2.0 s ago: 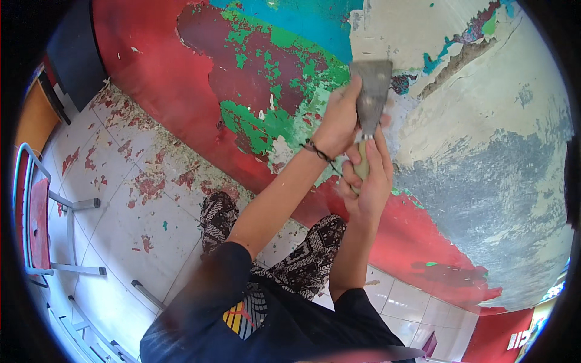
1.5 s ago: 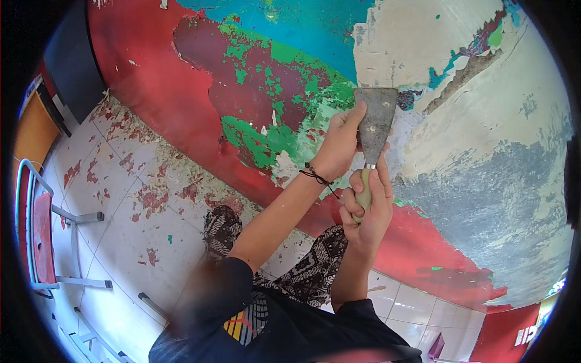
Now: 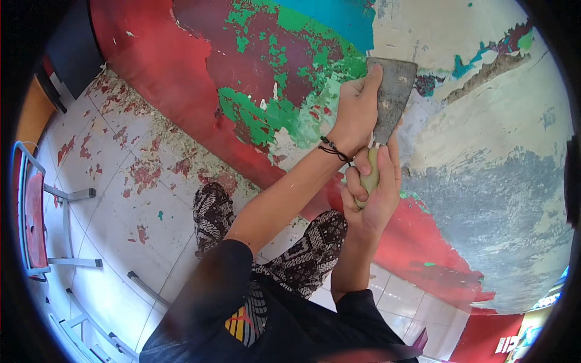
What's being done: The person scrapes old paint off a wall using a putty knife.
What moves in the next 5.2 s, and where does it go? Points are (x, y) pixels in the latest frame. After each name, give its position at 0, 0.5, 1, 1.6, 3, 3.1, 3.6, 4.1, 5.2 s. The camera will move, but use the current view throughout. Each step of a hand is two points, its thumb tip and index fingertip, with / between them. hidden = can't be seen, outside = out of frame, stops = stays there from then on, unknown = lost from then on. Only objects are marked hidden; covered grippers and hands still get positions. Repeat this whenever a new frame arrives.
putty knife with pale green handle: (384, 121) (379, 121) (377, 112) (377, 76) (386, 63) (382, 70) outside (257, 236) (281, 215)
left hand: (378, 60)/(397, 87) (375, 57)/(394, 83) (378, 46)/(390, 75) (372, 23)/(384, 47) (381, 4)/(392, 27) outside/(391, 23) outside (255, 229)/(260, 233) (278, 204)/(272, 212)
right hand: (387, 146)/(389, 118) (385, 143)/(385, 113) (378, 130)/(378, 103) (379, 110)/(379, 83) (392, 85)/(383, 64) (391, 84)/(383, 63) (379, 37)/(363, 27) (265, 240)/(262, 243) (288, 224)/(275, 227)

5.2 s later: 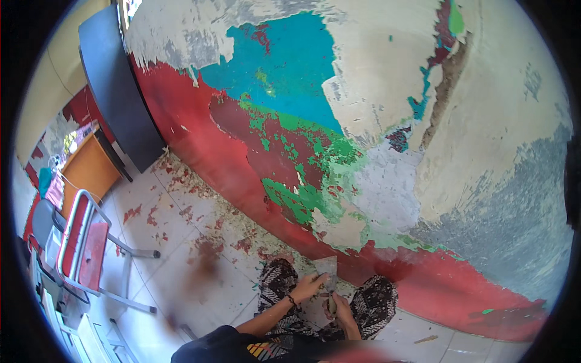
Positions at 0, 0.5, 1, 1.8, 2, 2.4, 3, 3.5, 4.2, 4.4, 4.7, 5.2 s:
putty knife with pale green handle: (330, 285) (376, 225) (378, 181) (372, 189) (372, 193) (380, 192) (375, 181) (374, 182) (363, 169) (364, 165) (361, 156) (359, 157)
left hand: (325, 275)/(322, 283) (366, 200)/(374, 209) (366, 142)/(386, 156) (361, 149)/(380, 165) (360, 148)/(377, 166) (367, 147)/(388, 166) (358, 134)/(382, 153) (356, 130)/(378, 149) (352, 122)/(372, 141) (347, 114)/(371, 133) (345, 108)/(366, 125) (348, 113)/(366, 129)
right hand: (335, 293)/(324, 296) (371, 260)/(370, 239) (375, 213)/(382, 187) (370, 220)/(376, 190) (372, 220)/(377, 191) (382, 221)/(386, 193) (379, 209)/(382, 179) (373, 206)/(377, 175) (366, 195)/(367, 168) (366, 186)/(366, 160) (358, 179)/(356, 153) (362, 182)/(362, 157)

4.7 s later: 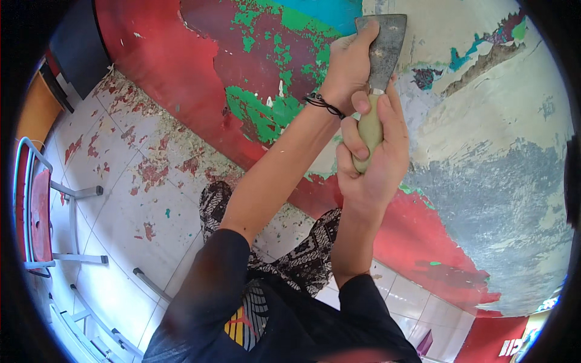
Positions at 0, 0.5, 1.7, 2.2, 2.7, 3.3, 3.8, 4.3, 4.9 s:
putty knife with pale green handle: (379, 80) (372, 80) (361, 80) (358, 77) (359, 73) (359, 51) (370, 30) (383, 73) (384, 53)
left hand: (373, 26)/(385, 51) (371, 32)/(379, 55) (372, 32)/(376, 61) (372, 25)/(377, 52) (372, 16)/(374, 41) (369, 6)/(368, 29) outside/(374, 11) (389, 21)/(393, 41) outside/(389, 13)
right hand: (382, 102)/(377, 74) (379, 107)/(375, 81) (363, 110)/(358, 88) (360, 101)/(357, 80) (360, 90)/(353, 71) (361, 78)/(353, 65) (375, 58)/(360, 44) (393, 93)/(382, 73) (398, 61)/(385, 47)

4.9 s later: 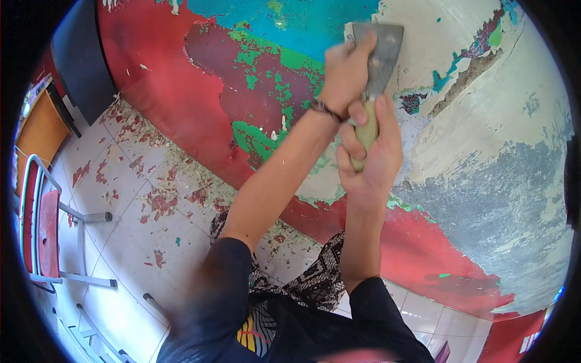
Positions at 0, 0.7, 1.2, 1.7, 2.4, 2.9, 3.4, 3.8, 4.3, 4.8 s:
putty knife with pale green handle: (375, 83) (376, 86) (373, 89) (375, 84) (300, 121) (264, 235) (287, 213) (277, 222) (277, 235) (295, 232)
left hand: (374, 30)/(377, 42) (375, 32)/(381, 49) (376, 31)/(382, 45) (378, 25)/(382, 38) (273, 94)/(281, 97) (202, 290)/(199, 286) (188, 239)/(183, 232) (246, 230)/(244, 219) (248, 211)/(247, 198) (277, 158)/(266, 122)
right hand: (386, 91)/(375, 79) (382, 101)/(371, 87) (384, 103)/(373, 86) (387, 100)/(376, 92) (306, 153)/(301, 161) (277, 244)/(275, 232) (288, 226)/(290, 217) (277, 230)/(278, 224) (278, 237)/(276, 236) (295, 240)/(297, 233)

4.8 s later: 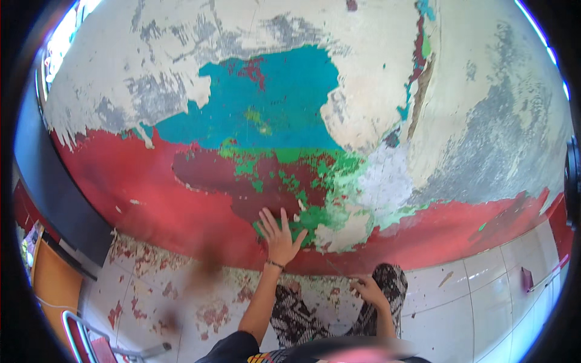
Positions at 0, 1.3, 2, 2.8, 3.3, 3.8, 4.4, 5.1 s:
putty knife with pale green handle: (350, 279) (352, 204) (364, 143) (362, 142) (360, 136) (371, 143) (374, 134) (372, 138)
left hand: (304, 232)/(280, 209) (340, 176)/(346, 176) (345, 112)/(363, 125) (343, 101)/(360, 114) (346, 93)/(361, 102) (354, 96)/(368, 106) (357, 91)/(370, 100) (352, 89)/(368, 96)
right hand: (352, 284)/(350, 278) (364, 220)/(355, 205) (375, 172)/(368, 145) (376, 167)/(370, 138) (376, 158)/(369, 132) (385, 160)/(376, 133) (390, 153)/(380, 129) (386, 156)/(377, 130)

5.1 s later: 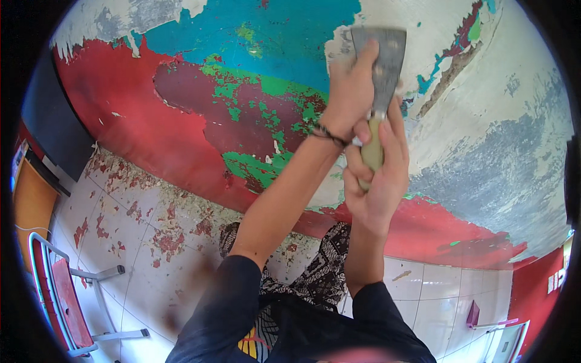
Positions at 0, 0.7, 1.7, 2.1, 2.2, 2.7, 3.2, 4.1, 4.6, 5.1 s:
putty knife with pale green handle: (379, 96) (385, 91) (387, 81) (385, 80) (382, 95) (390, 84) (400, 64) (391, 69) (385, 80) (387, 63)
left hand: (375, 35)/(391, 52) (376, 36)/(392, 53) (381, 21)/(394, 42) (380, 29)/(393, 47) (379, 31)/(391, 47) (383, 24)/(400, 43) (383, 11)/(402, 30) (374, 20)/(396, 42) (374, 15)/(391, 36) (372, 9)/(390, 29)
right hand: (390, 122)/(389, 91) (396, 124)/(394, 91) (397, 107)/(393, 76) (399, 111)/(396, 81) (399, 116)/(396, 86) unknown

